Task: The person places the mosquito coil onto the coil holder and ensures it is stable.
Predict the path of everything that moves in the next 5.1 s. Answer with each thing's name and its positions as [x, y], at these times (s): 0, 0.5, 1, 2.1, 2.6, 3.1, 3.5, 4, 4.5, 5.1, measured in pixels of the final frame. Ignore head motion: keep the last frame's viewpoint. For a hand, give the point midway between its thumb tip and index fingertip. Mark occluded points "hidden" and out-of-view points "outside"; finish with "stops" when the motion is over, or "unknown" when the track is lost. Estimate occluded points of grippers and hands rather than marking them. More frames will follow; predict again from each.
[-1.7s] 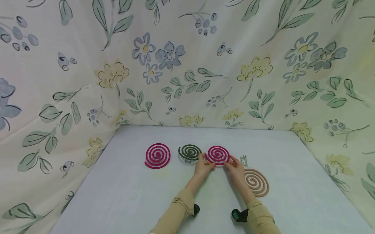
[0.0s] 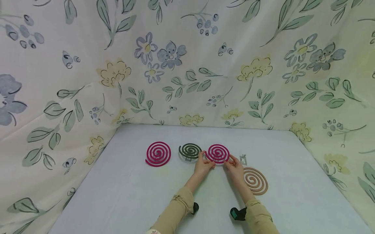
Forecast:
tan mosquito coil: [253, 181] [253, 181] [253, 181] [253, 181] [253, 181] [252, 181] [253, 181] [253, 180] [251, 180] [250, 166]
left hand: [210, 158] [210, 158] [210, 158] [210, 163] [223, 179] [240, 188] [241, 188] [240, 190] [241, 184] [240, 169]
right hand: [228, 160] [228, 160] [228, 160] [228, 165] [230, 176] [256, 176] [265, 184] [264, 186] [260, 186] [262, 172]

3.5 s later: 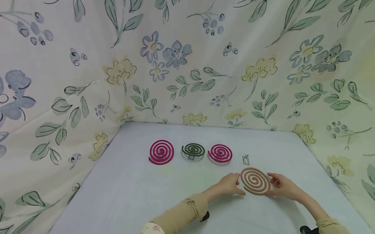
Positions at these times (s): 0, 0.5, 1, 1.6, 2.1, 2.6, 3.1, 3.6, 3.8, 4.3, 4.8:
tan mosquito coil: [255, 181] [255, 180] [253, 180] [253, 166] [250, 157] stops
left hand: [244, 188] [243, 189] [244, 184] [243, 169] [240, 161] [240, 161] [243, 162] stops
right hand: [268, 185] [267, 186] [263, 186] [265, 172] [263, 163] [261, 161] [261, 161] [259, 162] stops

